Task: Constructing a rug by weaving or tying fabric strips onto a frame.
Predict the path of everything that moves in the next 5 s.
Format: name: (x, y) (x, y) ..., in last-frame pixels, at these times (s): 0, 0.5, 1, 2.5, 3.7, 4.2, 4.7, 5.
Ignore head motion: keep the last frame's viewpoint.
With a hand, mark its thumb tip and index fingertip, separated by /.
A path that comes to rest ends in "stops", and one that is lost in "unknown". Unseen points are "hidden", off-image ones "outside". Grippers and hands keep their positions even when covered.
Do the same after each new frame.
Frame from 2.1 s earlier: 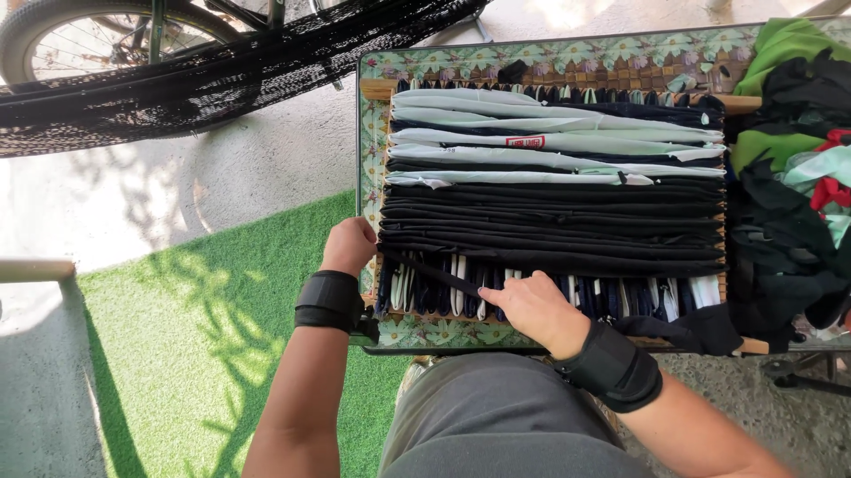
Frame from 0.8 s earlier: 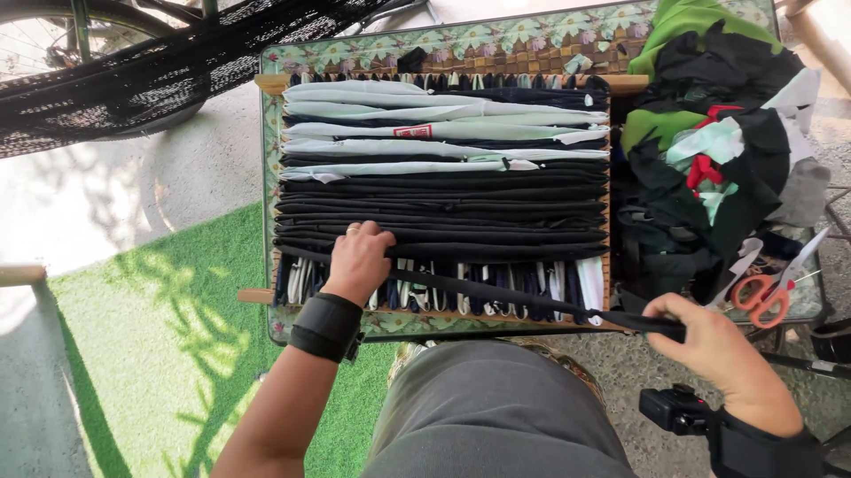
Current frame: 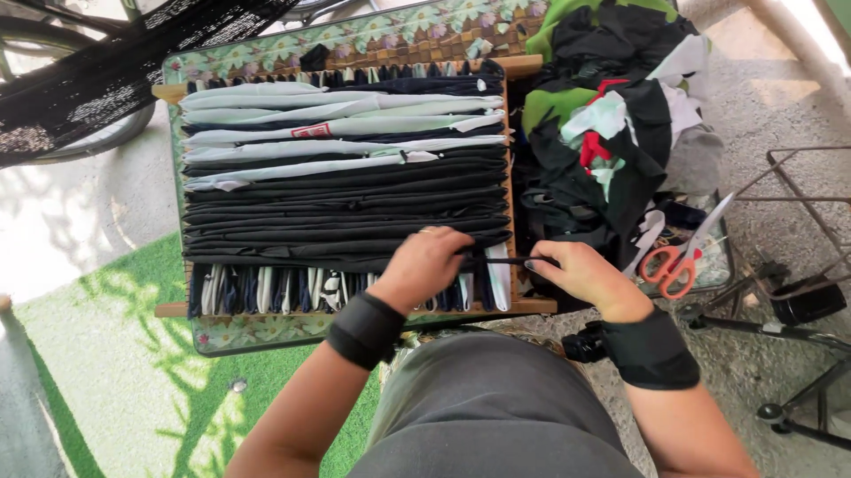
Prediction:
black fabric strip: (512, 260) (514, 250) (513, 251) (531, 282) (381, 302) (358, 301) (395, 283) (416, 289)
left hand: (458, 257)/(464, 239) (503, 251)/(499, 248) (497, 257)/(496, 247) (492, 258)/(504, 246) (330, 321)/(341, 320) (323, 293)/(331, 283) (345, 284)/(348, 261) (413, 282)/(417, 243)
right hand: (533, 266)/(533, 258) (526, 253)/(528, 247) (527, 253)/(528, 244) (603, 312)/(598, 293) (340, 387)/(323, 339) (483, 369)/(476, 356) (465, 280)/(475, 272) (445, 289)/(446, 277)

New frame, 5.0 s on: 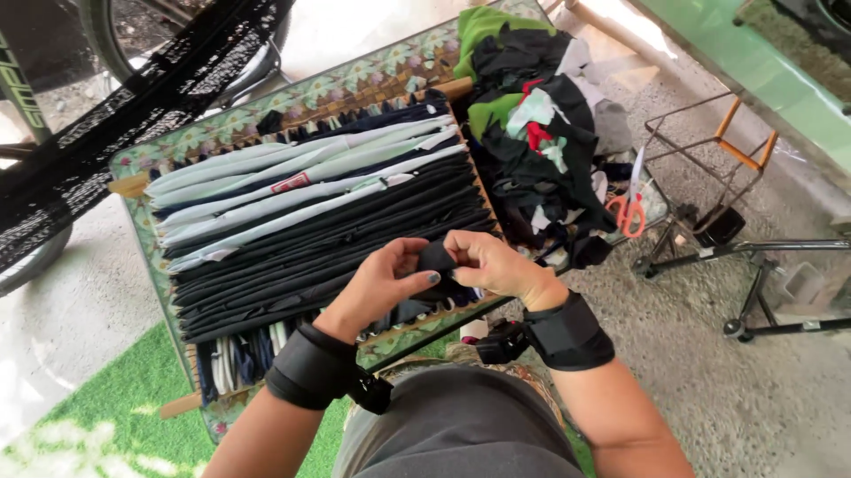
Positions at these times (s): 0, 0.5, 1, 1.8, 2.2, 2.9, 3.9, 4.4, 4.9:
black fabric strip: (432, 281) (451, 264) (391, 296) (375, 300) (360, 305) (319, 305) (323, 323) (311, 343) (310, 336)
black fabric strip: hidden hidden (567, 145) (570, 144) (574, 163) (428, 285) (451, 293) (444, 292) (465, 298)
left hand: (430, 275)/(422, 243) (414, 274)/(416, 256) (291, 323)/(304, 312) (274, 322)/(282, 312) (266, 294)/(285, 288) (310, 280)/(307, 255) (300, 310)/(294, 304) (300, 300)/(300, 299) (285, 303)/(284, 300)
right hand: (457, 275)/(456, 263) (525, 237)/(521, 222) (575, 144)/(579, 130) (576, 100)/(578, 98) (586, 72)/(579, 64) (318, 262)/(321, 250) (321, 291)/(319, 280) (328, 328)/(318, 317) (362, 324)/(357, 315)

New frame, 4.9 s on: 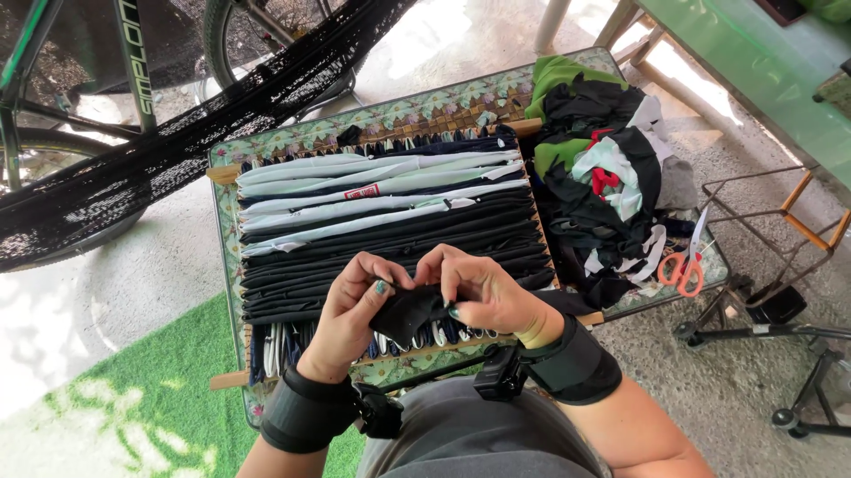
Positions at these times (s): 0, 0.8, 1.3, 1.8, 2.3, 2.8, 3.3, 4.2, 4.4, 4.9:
black fabric strip: (410, 316) (412, 312) (427, 308) (425, 303) (430, 304) (431, 300) (429, 309) (443, 292) (451, 286) (438, 291)
left hand: (389, 284)/(389, 281) (415, 295)/(413, 285) (422, 295)/(415, 286) (416, 280)/(410, 275) (418, 284)/(423, 274) (421, 278)/(425, 275) (425, 283)/(422, 287) (434, 295)/(433, 295) (439, 294)/(439, 296) (426, 273)/(421, 279)
right hand: (457, 313)/(456, 304) (431, 297)/(433, 269) (433, 282)/(433, 274) (431, 288)/(433, 274) (438, 287)/(439, 277) (443, 277)/(445, 266) (444, 293)/(446, 289) (459, 298)/(461, 284) (450, 307)/(462, 292) (455, 313)/(462, 308)

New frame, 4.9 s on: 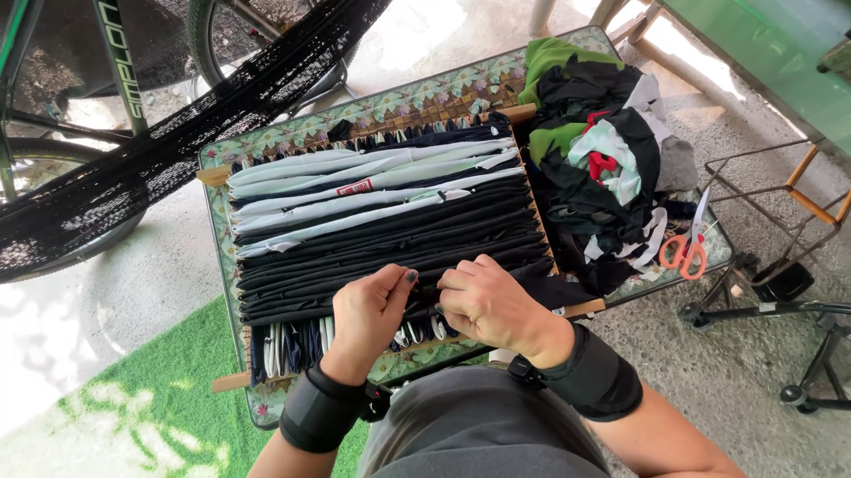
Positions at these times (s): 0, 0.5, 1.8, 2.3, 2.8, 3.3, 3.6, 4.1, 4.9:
black fabric strip: (425, 292) (438, 303) (429, 297) (438, 293) (438, 294) (503, 277) (558, 261) (599, 259) (644, 250)
black fabric strip: (552, 291) (551, 294) (549, 290) (553, 291) (552, 291) (616, 279) (598, 281) (614, 277) (659, 266)
orange-handled scissors: (690, 242) (690, 242) (690, 242) (690, 242) (690, 242) (690, 242) (696, 233) (695, 238) (702, 265)
left hand: (413, 275)/(409, 281) (435, 311)/(437, 313) (424, 308)/(426, 284) (426, 307)/(429, 294) (428, 292)/(418, 301) (486, 268)/(483, 257) (548, 251)/(543, 241) (611, 238)/(606, 231) (672, 230)/(666, 223)
right hand: (444, 314)/(450, 309) (455, 333)/(462, 328) (453, 313)/(451, 311) (443, 311)/(455, 305) (449, 310)/(455, 311) (528, 280)/(538, 274) (680, 247)/(688, 248) (680, 244)/(678, 260) (677, 316)/(669, 289)

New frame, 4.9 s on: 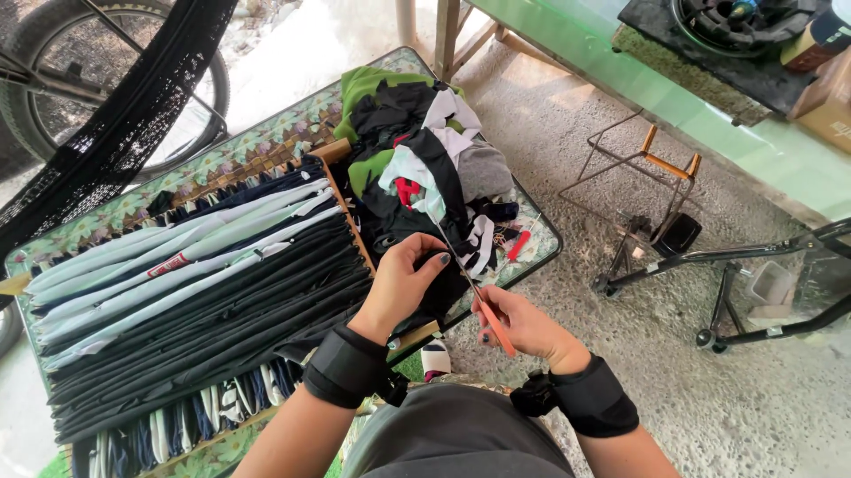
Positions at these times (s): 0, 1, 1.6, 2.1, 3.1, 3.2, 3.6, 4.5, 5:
black fabric strip: (425, 285) (425, 283) (401, 280) (409, 283) (321, 349) (311, 358) (250, 399) (220, 390) (173, 409)
black fabric strip: (443, 299) (443, 306) (420, 311) (431, 314) (324, 356) (286, 374) (186, 441) outside (55, 459)
orange-handled scissors: (476, 292) (483, 260) (466, 286) (459, 292) (522, 240) (525, 238) (527, 246) stops
left hand: (446, 260)/(445, 252) (435, 272)/(421, 275) (412, 263)/(402, 265) (421, 269)/(411, 268) (302, 382)/(301, 372) (287, 403)/(287, 391) outside outside outside/(28, 462)
right hand: (477, 344)/(476, 313) (457, 294)/(467, 280) (459, 310)/(455, 302) (458, 325)/(464, 318) (506, 264)/(517, 263) (474, 275)/(481, 258) (360, 391)/(345, 377) (397, 320)/(397, 304) (346, 371)/(345, 358)

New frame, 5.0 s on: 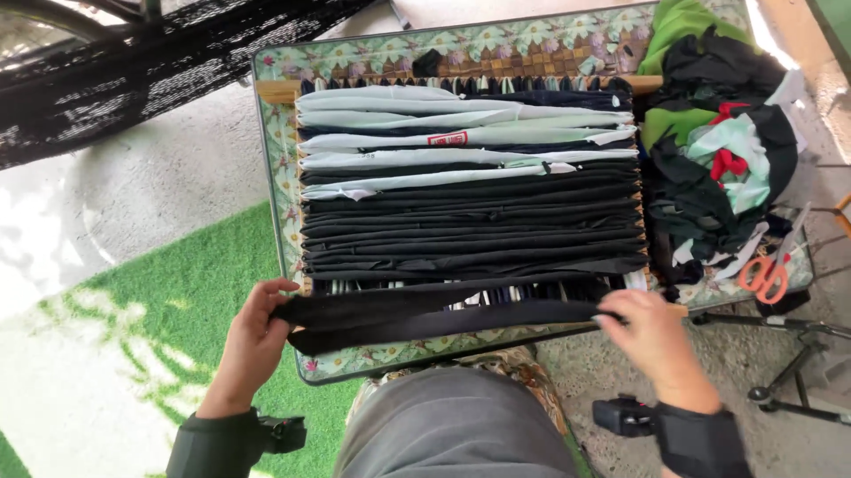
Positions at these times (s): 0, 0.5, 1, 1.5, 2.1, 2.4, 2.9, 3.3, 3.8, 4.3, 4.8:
black fabric strip: (439, 292) (471, 282) (452, 279) (506, 264) (550, 271) (511, 285) (466, 278) (479, 270) (477, 268) (482, 278) (481, 270)
black fabric strip: (465, 319) (497, 300) (482, 309) (555, 303) (555, 303) (555, 303) (508, 305) (525, 300) (492, 335) (471, 326) (458, 311)
left hand: (289, 319)/(298, 289) (297, 315)/(320, 303) (287, 311)/(289, 299) (451, 281)/(454, 264) (550, 296)/(556, 262) (477, 307)/(453, 303) (336, 313)/(336, 293) (324, 303)/(330, 289) (332, 290)/(331, 277) (314, 310)/(317, 292) (307, 285)/(308, 278)
right hand: (606, 320)/(610, 307) (590, 270)/(590, 251) (584, 259)/(584, 250) (582, 276)/(591, 267) (561, 287)/(562, 273) (558, 288)/(559, 270) (544, 306)/(544, 287) (656, 281)/(647, 276) (613, 335)/(627, 331) (593, 313)/(608, 303) (598, 304)/(611, 298)

